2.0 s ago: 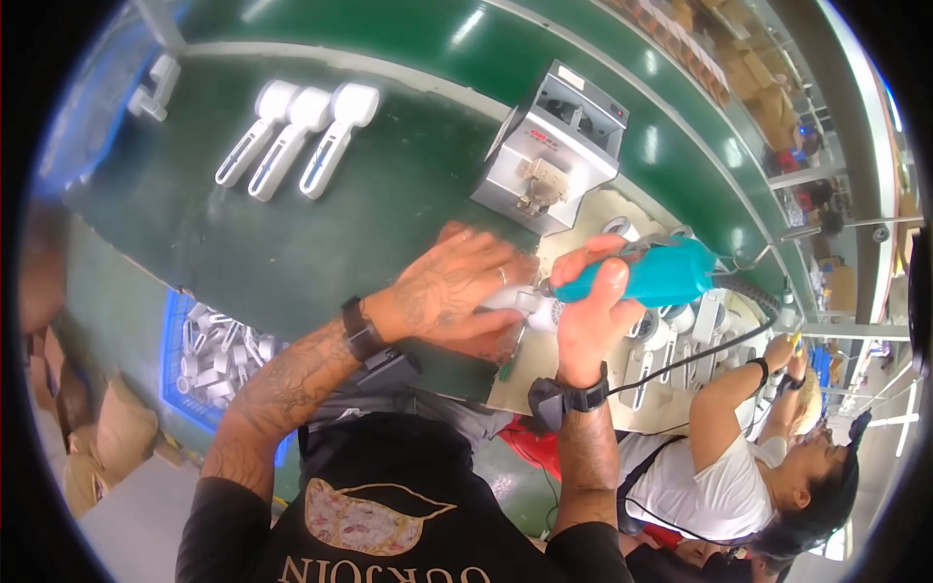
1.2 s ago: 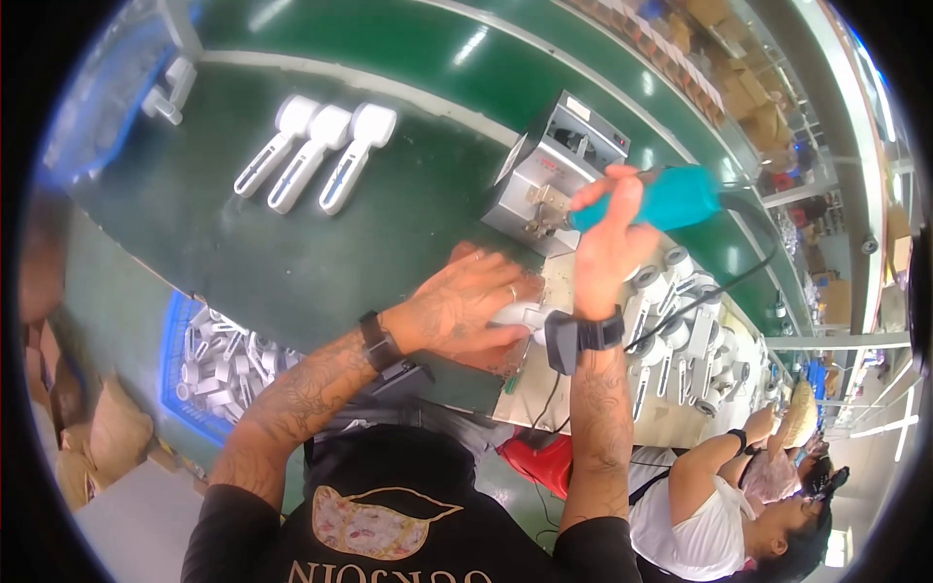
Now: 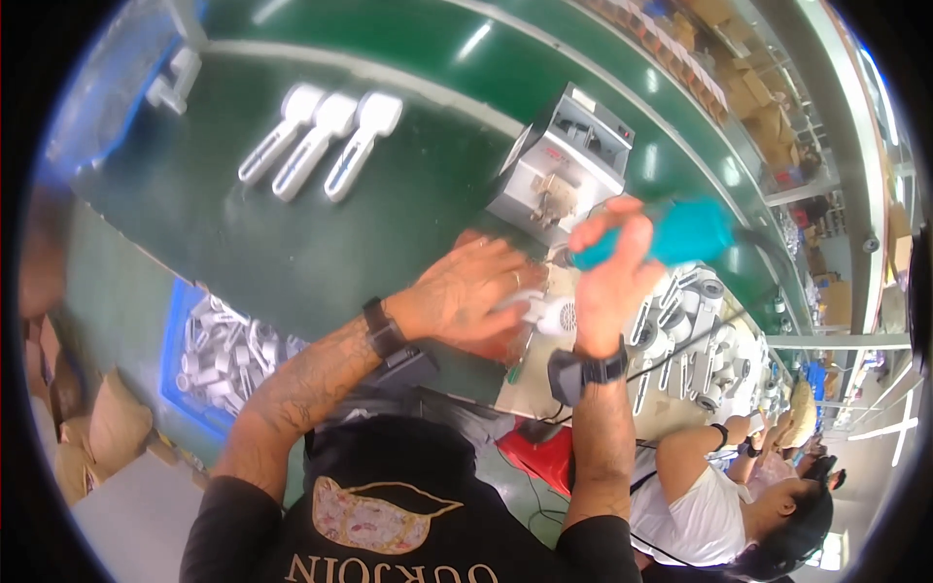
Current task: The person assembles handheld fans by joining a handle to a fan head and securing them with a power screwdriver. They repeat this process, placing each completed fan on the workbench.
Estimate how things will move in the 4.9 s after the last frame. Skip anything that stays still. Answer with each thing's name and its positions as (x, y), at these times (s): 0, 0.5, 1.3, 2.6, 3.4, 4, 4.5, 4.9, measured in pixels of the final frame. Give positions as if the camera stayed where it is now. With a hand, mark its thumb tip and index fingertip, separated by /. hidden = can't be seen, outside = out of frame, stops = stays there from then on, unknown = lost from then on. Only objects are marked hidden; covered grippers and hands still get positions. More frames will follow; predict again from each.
teal power screwdriver: (659, 239) (642, 315) (668, 406) (661, 409) (638, 191) (651, 283) (636, 277) (630, 268)
white handheld fan: (525, 308) (524, 310) (502, 303) (349, 143) stops
white handheld fan: hidden (620, 276) (620, 276) (597, 321) (521, 299) (538, 302) stops
left hand: (518, 312)/(537, 279) (520, 314)/(535, 292) (483, 314)/(496, 292) (550, 317)/(551, 295) (527, 324)/(538, 288) (523, 320)/(541, 278) (522, 319)/(541, 278) (528, 320)/(529, 284)
right hand: (637, 214)/(610, 206) (624, 306)/(601, 279) (681, 423)/(639, 366) (652, 417)/(625, 369) (614, 171)/(596, 168) (631, 269)/(612, 246) (612, 263)/(590, 256) (609, 251)/(582, 258)

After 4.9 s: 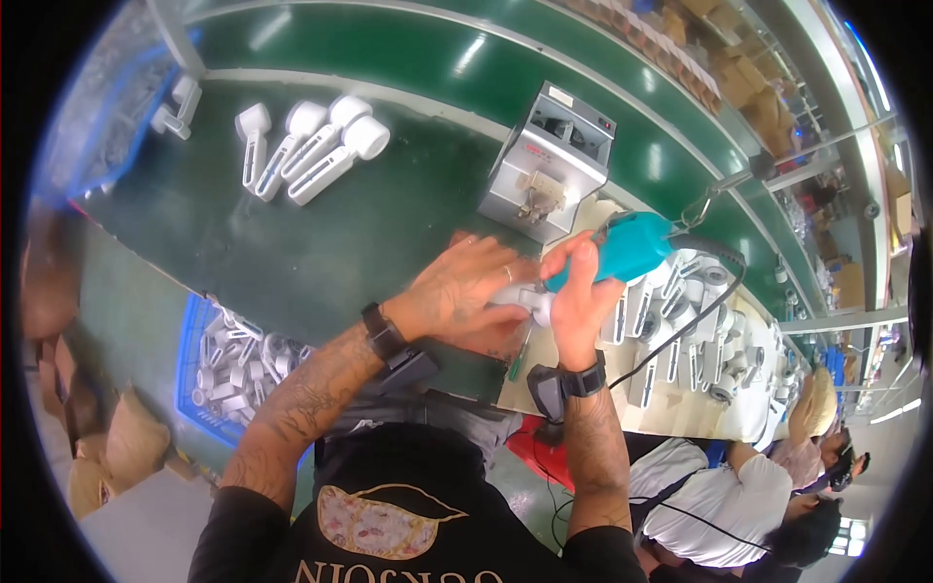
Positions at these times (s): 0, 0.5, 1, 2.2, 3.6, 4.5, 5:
teal power screwdriver: (615, 254) (616, 165) (651, 250) (647, 337) (650, 358) (617, 169) (639, 263)
white handheld fan: (518, 299) (512, 296) (527, 298) (512, 342) (353, 165) stops
white handheld fan: hidden hidden hidden (612, 271) (564, 307) (509, 289) (515, 290)
left hand: (522, 316)/(521, 280) (523, 317)/(529, 279) (518, 308)/(532, 276) (505, 338)/(521, 310) (540, 320)/(544, 306) (524, 312)/(533, 275) (523, 312)/(531, 273)
right hand: (590, 237)/(567, 249) (594, 147)/(578, 149) (628, 229)/(601, 216) (639, 338)/(599, 302) (633, 350)/(623, 324) (595, 152)/(574, 155) (628, 243)/(602, 229)

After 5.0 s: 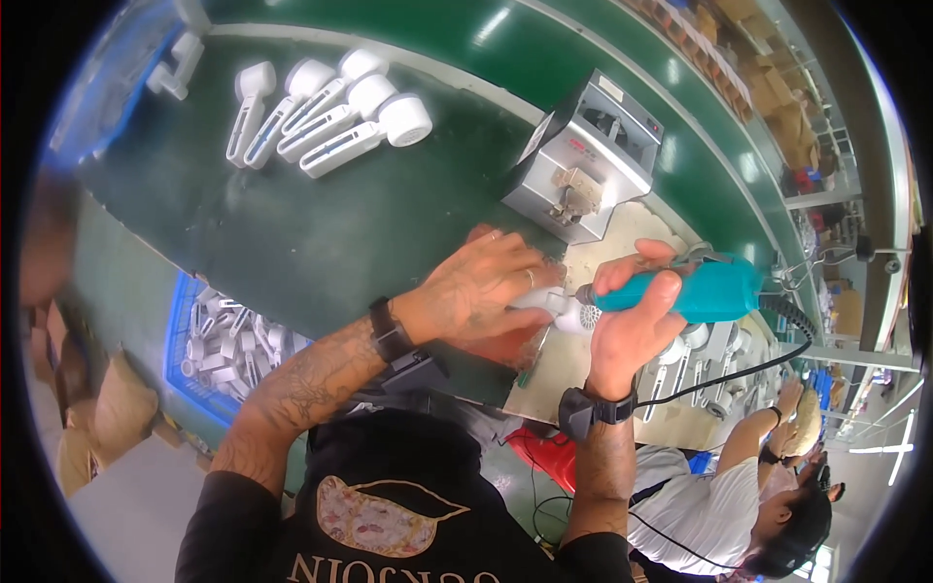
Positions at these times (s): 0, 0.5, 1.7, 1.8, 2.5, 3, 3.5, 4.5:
teal power screwdriver: (679, 291) (665, 289) (668, 200) (681, 243) (659, 322) (663, 343) (658, 461) (669, 409)
white handheld fan: (544, 302) (542, 302) (543, 303) (545, 304) (545, 307) (548, 340) (356, 161) (356, 161)
white handheld fan: hidden hidden hidden hidden hidden hidden (694, 319) (596, 325)
left hand: (543, 319)/(556, 277) (543, 319)/(551, 284) (537, 316)/(554, 282) (533, 312)/(553, 278) (532, 311)/(554, 279) (522, 337)/(554, 316) (451, 205)/(459, 173) (555, 321)/(556, 299)
right hand: (675, 272)/(643, 245) (654, 272)/(626, 254) (655, 183)/(626, 179) (665, 218)/(632, 207) (641, 311)/(616, 288) (658, 341)/(621, 311) (640, 480)/(625, 418) (660, 419)/(633, 365)

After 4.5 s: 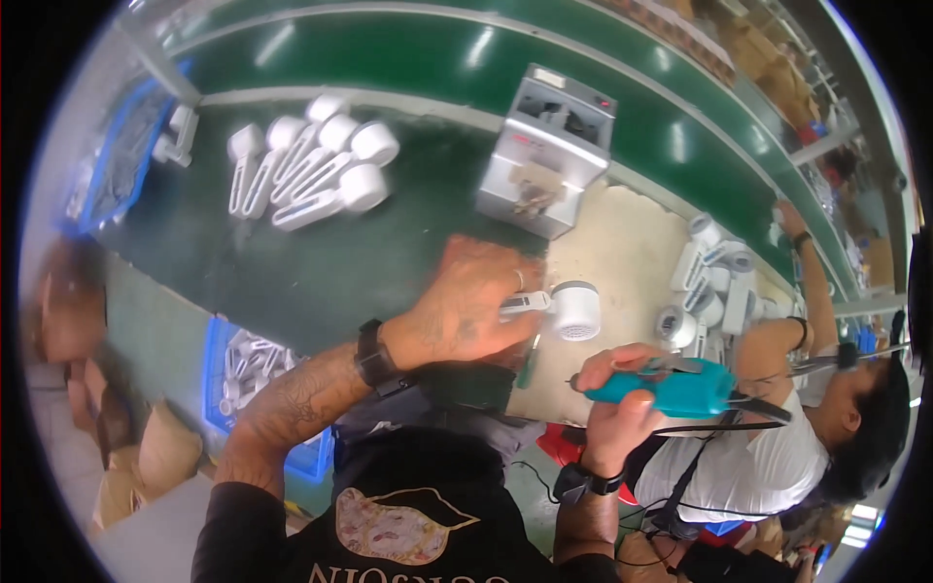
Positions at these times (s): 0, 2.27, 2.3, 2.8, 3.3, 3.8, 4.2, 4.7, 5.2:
teal power screwdriver: (660, 389) (644, 237) (644, 248) (638, 262) (639, 266) (642, 270) (638, 272) (631, 271) (621, 270)
white handheld fan: (545, 305) (513, 301) stops
right hand: (643, 400)/(619, 348) (618, 218)/(591, 212) (618, 226)/(591, 217) (614, 251)/(591, 233) (610, 254)/(591, 234) (623, 262)/(597, 236) (617, 264)/(594, 238) (602, 263)/(584, 241) (591, 259)/(574, 254)

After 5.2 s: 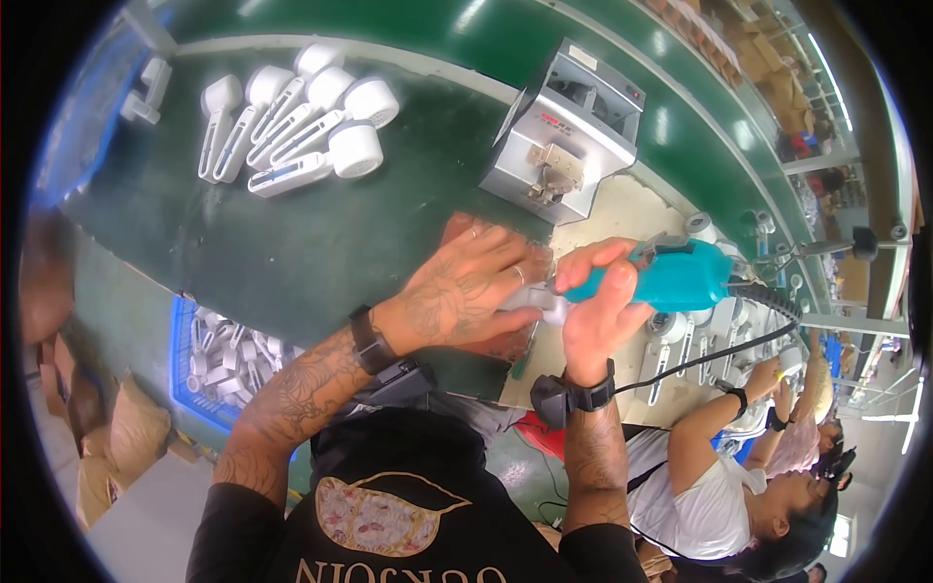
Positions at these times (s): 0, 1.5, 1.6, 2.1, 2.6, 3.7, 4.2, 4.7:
teal power screwdriver: (650, 280) (666, 316) (666, 316) (651, 318) (677, 406) (632, 447) (639, 462) (652, 352)
white handheld fan: (529, 299) (535, 299) (535, 297) (531, 298) (505, 324) (314, 135) stops
white handheld fan: hidden hidden hidden hidden hidden hidden (645, 272) (559, 305)
left hand: (528, 317)/(537, 269) (517, 299)/(540, 273) (517, 300)/(539, 272) (518, 298)/(538, 270) (471, 332)/(487, 309) (472, 168)/(472, 117) (657, 293)/(630, 267) (541, 322)/(558, 299)
right hand: (626, 267)/(599, 254) (648, 313)/(616, 269) (650, 314)/(616, 269) (629, 312)/(602, 286) (692, 421)/(640, 360) (599, 473)/(586, 400) (603, 477)/(602, 414) (635, 360)/(619, 314)

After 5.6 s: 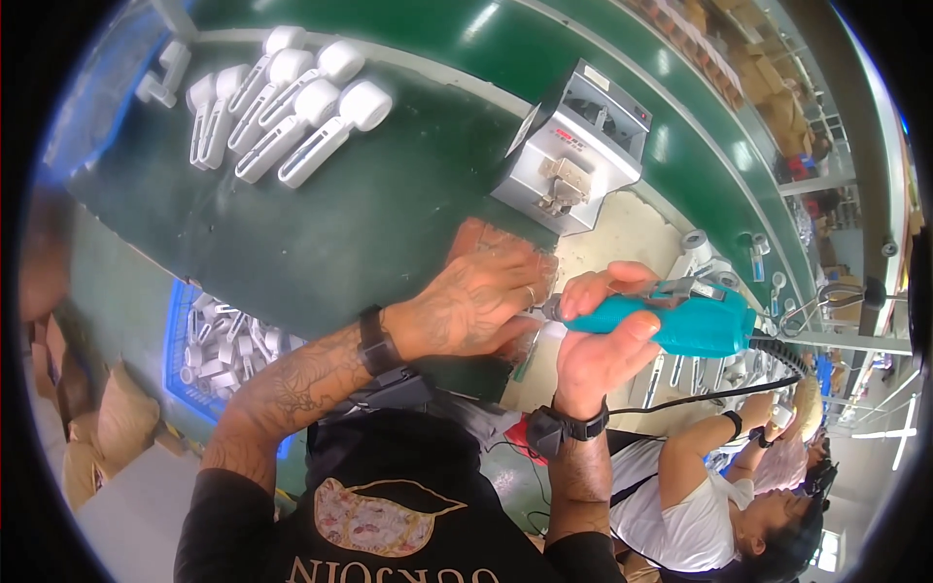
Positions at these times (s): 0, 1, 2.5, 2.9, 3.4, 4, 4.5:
teal power screwdriver: (663, 319) (691, 207) (663, 318) (694, 220) (657, 165) (666, 271) (653, 272)
white handheld fan: (534, 319) (549, 312) (534, 320) (546, 295) (528, 294) stops
left hand: (534, 328)/(537, 298) (540, 326)/(544, 295) (534, 327)/(534, 298) (536, 307)/(542, 273) stops
right hand: (657, 330)/(614, 263) (687, 184)/(643, 164) (651, 323)/(612, 261) (688, 201)/(647, 172) (635, 146)/(606, 144) (651, 261)/(623, 232) (629, 263)/(603, 253)

